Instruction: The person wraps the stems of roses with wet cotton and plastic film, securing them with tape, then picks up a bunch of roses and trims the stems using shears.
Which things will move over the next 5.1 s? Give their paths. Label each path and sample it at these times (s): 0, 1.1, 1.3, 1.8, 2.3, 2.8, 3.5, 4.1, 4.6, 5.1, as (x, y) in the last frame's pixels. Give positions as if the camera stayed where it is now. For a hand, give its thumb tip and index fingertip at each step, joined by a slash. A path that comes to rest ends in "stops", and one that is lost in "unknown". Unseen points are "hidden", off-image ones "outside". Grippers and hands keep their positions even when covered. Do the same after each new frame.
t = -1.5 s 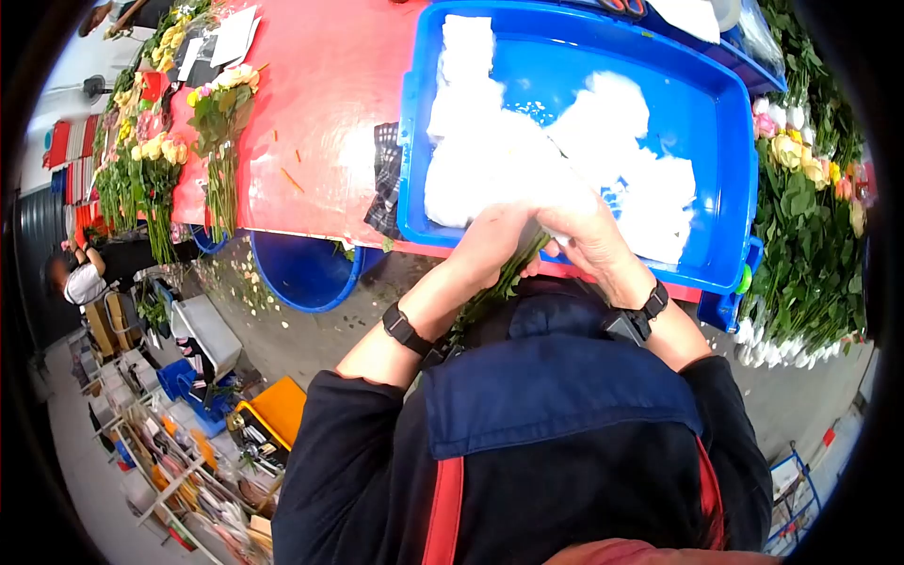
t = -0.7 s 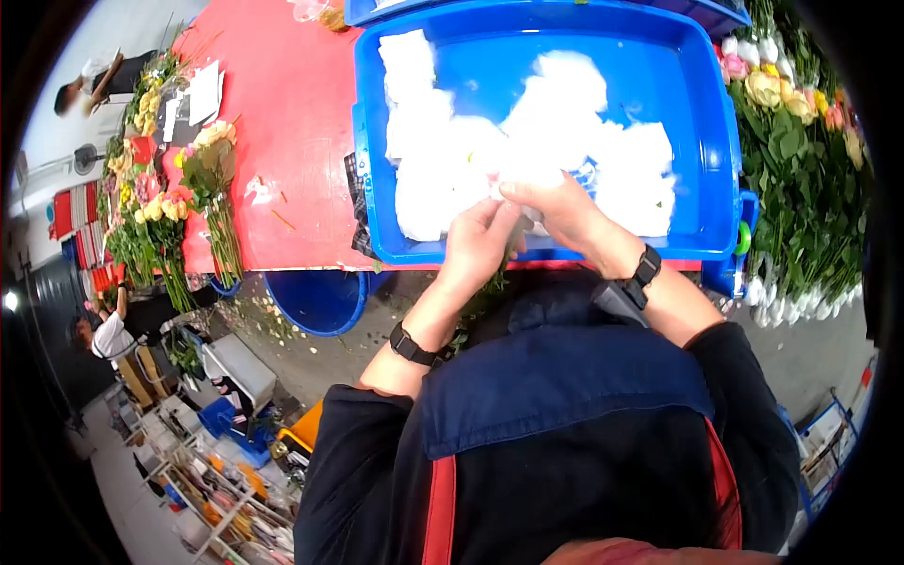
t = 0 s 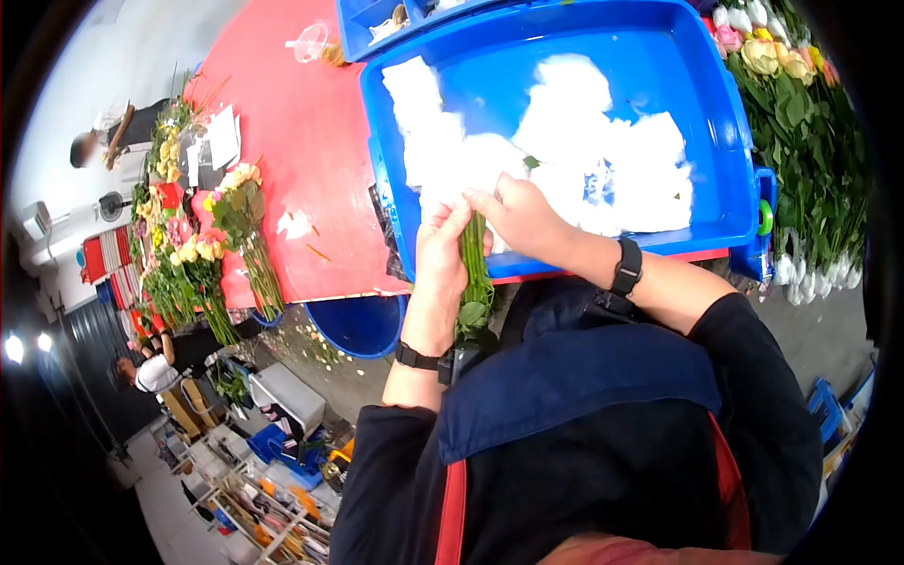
yellow and pink rose bunch: (475, 308) (497, 310) (508, 319) (503, 354) (461, 388) (452, 394) (410, 391) (420, 395) (418, 386) (448, 380)
wet white cotton pad: (463, 177) (487, 183) (489, 195) (498, 239) (455, 294) (479, 294) (452, 295) (489, 309) (485, 295) (429, 295)
clear plastic sleeve: hidden outside outside (550, 245) (481, 341) (486, 324) (426, 364) (461, 352) (451, 353) (434, 340)
left hand: (463, 199)/(469, 203) (486, 202)/(495, 204) (490, 216)/(497, 215) (494, 266)/(488, 235) (451, 320)/(455, 290) (463, 327)/(472, 312) (452, 315)/(438, 300) (484, 330)/(469, 316) (477, 311)/(462, 300) (433, 296)/(432, 286)
right hand: (470, 202)/(492, 202) outside (596, 0)/(606, 1) (549, 236)/(555, 226) (485, 286)/(484, 282) (503, 288)/(499, 280) (458, 342)/(459, 335) (483, 306)/(487, 295) (491, 340)/(484, 343) (482, 360)/(478, 325)

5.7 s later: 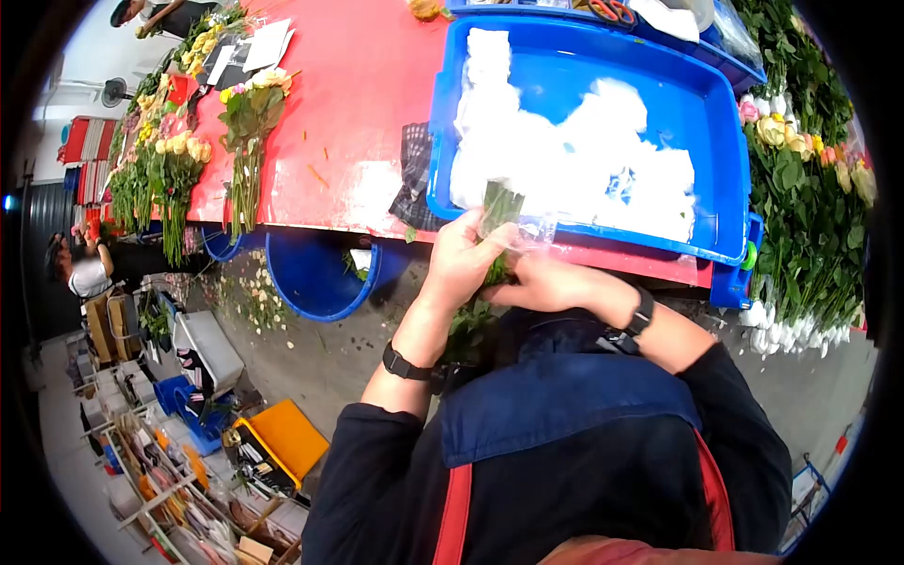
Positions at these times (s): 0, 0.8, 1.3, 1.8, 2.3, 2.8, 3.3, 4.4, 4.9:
yellow and pink rose bunch: (476, 314) (442, 298) (440, 308) (506, 341) (514, 364) (452, 301) (449, 281) (499, 245) (498, 250)
wet white cotton pad: (508, 172) (562, 226) (582, 280) (631, 307) (626, 303) (569, 230) (580, 204) (533, 173) (533, 187)
clear plastic sleeve: (517, 219) (555, 233) (576, 282) (618, 308) (620, 305) (706, 197) (697, 194) stops
left hand: (510, 226)/(512, 214) (538, 253)/(516, 247) (527, 296)/(520, 284) (600, 336)/(587, 283) (613, 362)/(588, 302) (555, 274)/(541, 253) (540, 242)/(521, 239) (530, 173)/(524, 170) (527, 179)/(516, 175)
right hand: (493, 295)/(491, 272) (535, 297)/(537, 287) (585, 321)/(591, 276) (659, 279)/(630, 274) (646, 289)/(641, 285) (719, 172)/(726, 170) (601, 192)/(584, 169) (558, 167)/(552, 161) (591, 173)/(579, 171)

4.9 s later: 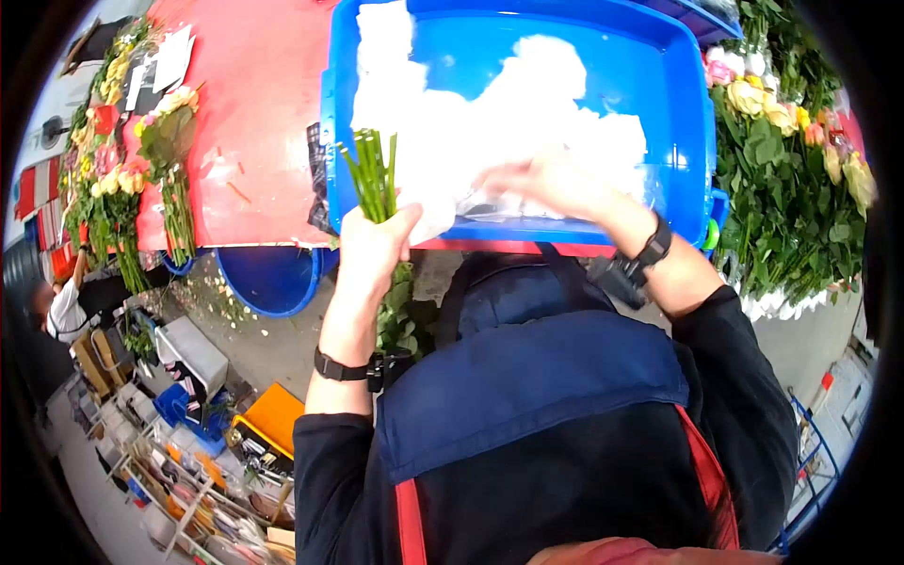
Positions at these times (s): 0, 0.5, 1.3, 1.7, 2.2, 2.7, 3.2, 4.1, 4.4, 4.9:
yellow and pink rose bunch: (395, 290) (408, 283) (416, 280) (383, 275) (397, 302) (389, 291) (411, 312) (377, 301) (402, 287) (396, 292)
wet white cotton pad: (429, 209) (448, 213) (459, 217) (452, 213) (458, 209) hidden hidden (391, 183) (414, 163) (454, 152)
wet white cotton piece: hidden (593, 101) (568, 100) (509, 67) (444, 172) (448, 179) (419, 172) hidden hidden hidden
left hand: (419, 205)/(411, 194) (434, 208)/(429, 197) (448, 197)/(442, 191) (447, 186)/(426, 190) (441, 197)/(449, 206) (461, 198)/(447, 199) (429, 212)/(432, 221) (388, 204)/(401, 215) (421, 197)/(435, 215) (430, 170)/(455, 194)
right hand: (496, 186)/(484, 182) (605, 96)/(607, 94) (580, 100)/(586, 93) (514, 78)/(524, 68) (440, 188)/(448, 169) (441, 203)/(413, 166) (422, 182)/(404, 146) (411, 192)/(398, 170) (411, 192)/(402, 137) (464, 191)/(430, 160)

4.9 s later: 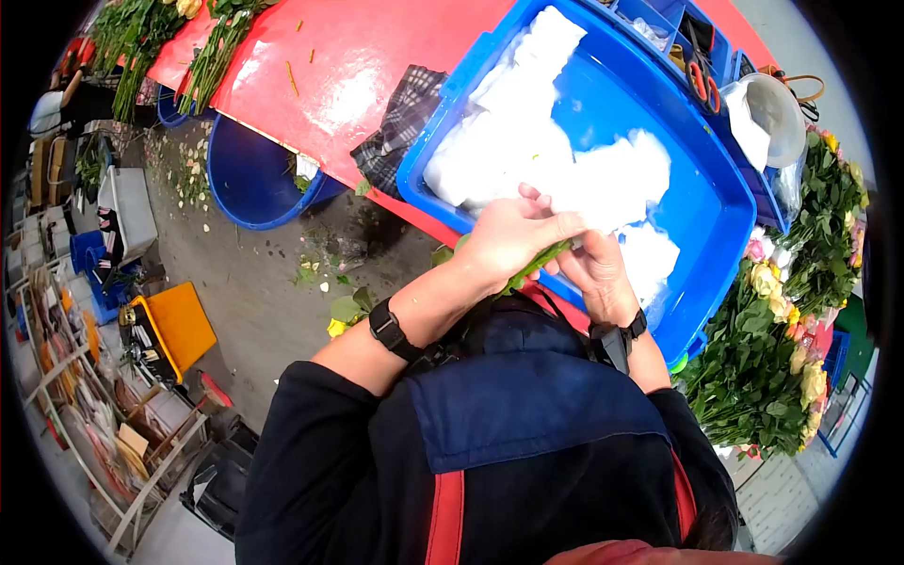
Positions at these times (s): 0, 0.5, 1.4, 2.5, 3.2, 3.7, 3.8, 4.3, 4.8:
yellow and pink rose bunch: (459, 290) (498, 284) (452, 300) (409, 294) (502, 394) (570, 442) (568, 442) (596, 444) (606, 451)
wet white cotton pad: (590, 202) (580, 193) (562, 219) (556, 163) (640, 307) (660, 376) (647, 390) (658, 432) (650, 453)
clear plastic sleeve: (667, 309) (667, 309) (652, 318) (530, 205) (624, 339) (657, 403) (650, 411) (658, 445) (647, 457)
left hand: (573, 206)/(569, 236) (551, 200)/(558, 224) (558, 237)/(544, 240) (527, 166)/(532, 183) (596, 349)/(596, 318) (631, 401)/(618, 402) (620, 413)/(610, 411) (630, 443)/(622, 440) (626, 462)/(623, 454)
right hand: (580, 239)/(545, 186) (559, 196)/(522, 194) (652, 301)/(656, 306) (423, 261)/(425, 248) (590, 337)/(589, 328) (644, 427)/(642, 424) (665, 415)/(666, 410) (629, 452)/(629, 445) (637, 428)/(644, 420)

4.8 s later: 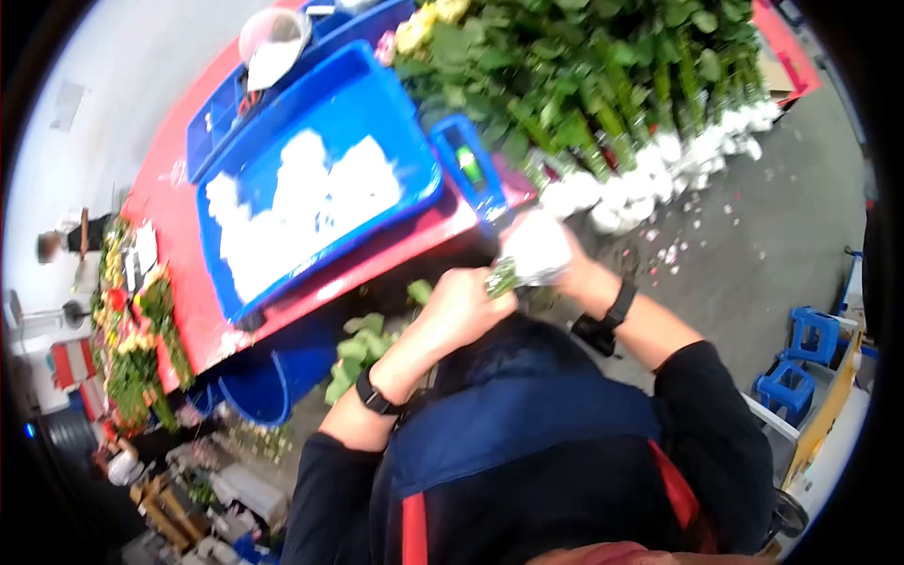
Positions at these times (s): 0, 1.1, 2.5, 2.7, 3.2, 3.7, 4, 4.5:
yellow and pink rose bunch: (417, 318) (306, 379) outside outside outside hidden hidden hidden
cream and yellow rose bunch: (161, 322) (161, 322) (161, 322) (161, 322) (161, 322) (166, 330) (173, 324) (143, 360)
wet white cotton pad: (537, 247) (376, 272) hidden hidden hidden hidden hidden hidden
clear plastic sleeve: (528, 256) (371, 283) hidden hidden hidden hidden hidden hidden
left hand: (506, 293)/(494, 292) (366, 325)/(356, 325) (241, 246)/(233, 217) (252, 266)/(242, 239) (182, 291)/(179, 291) (163, 344)/(162, 347) (175, 345)/(177, 354) (137, 360)/(140, 355)
right hand: (504, 251)/(505, 235) (390, 335)/(389, 329) outside outside outside (227, 268)/(226, 248) (210, 306)/(209, 287) (156, 355)/(158, 331)

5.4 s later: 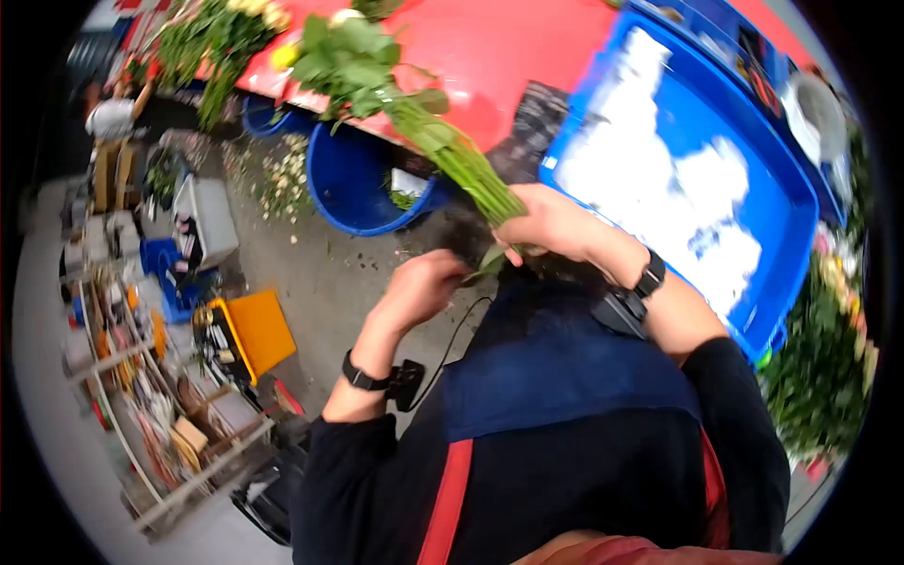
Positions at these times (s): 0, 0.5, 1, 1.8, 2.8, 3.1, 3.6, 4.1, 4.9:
cream and yellow rose bunch: (395, 106) (559, 278) (624, 313) (635, 295) (624, 279) (597, 278) (621, 260) (575, 225) (557, 244)
wet white cotton pad: hidden (726, 232) (709, 211) (742, 230) (720, 196) (703, 168) (707, 170) (710, 203) (696, 201)
wet white cotton piece: hidden hidden hidden hidden (765, 186) (743, 174) (760, 197) (727, 174) (719, 193)
left hand: (458, 282)/(463, 272) (582, 313)/(603, 259) (669, 276)/(655, 278) (707, 253)/(701, 249) (676, 189)/(671, 206) (657, 163)/(668, 192) (671, 174)/(667, 191) (678, 222)/(680, 204) (673, 213)/(657, 206)
right hand: (503, 237)/(499, 233) (616, 322)/(615, 309) (711, 206)/(711, 206) (722, 239)/(731, 201) (703, 205)/(695, 195) (746, 188)/(747, 186) (765, 203)/(759, 200) (739, 171)/(739, 173) (695, 218)/(694, 206)

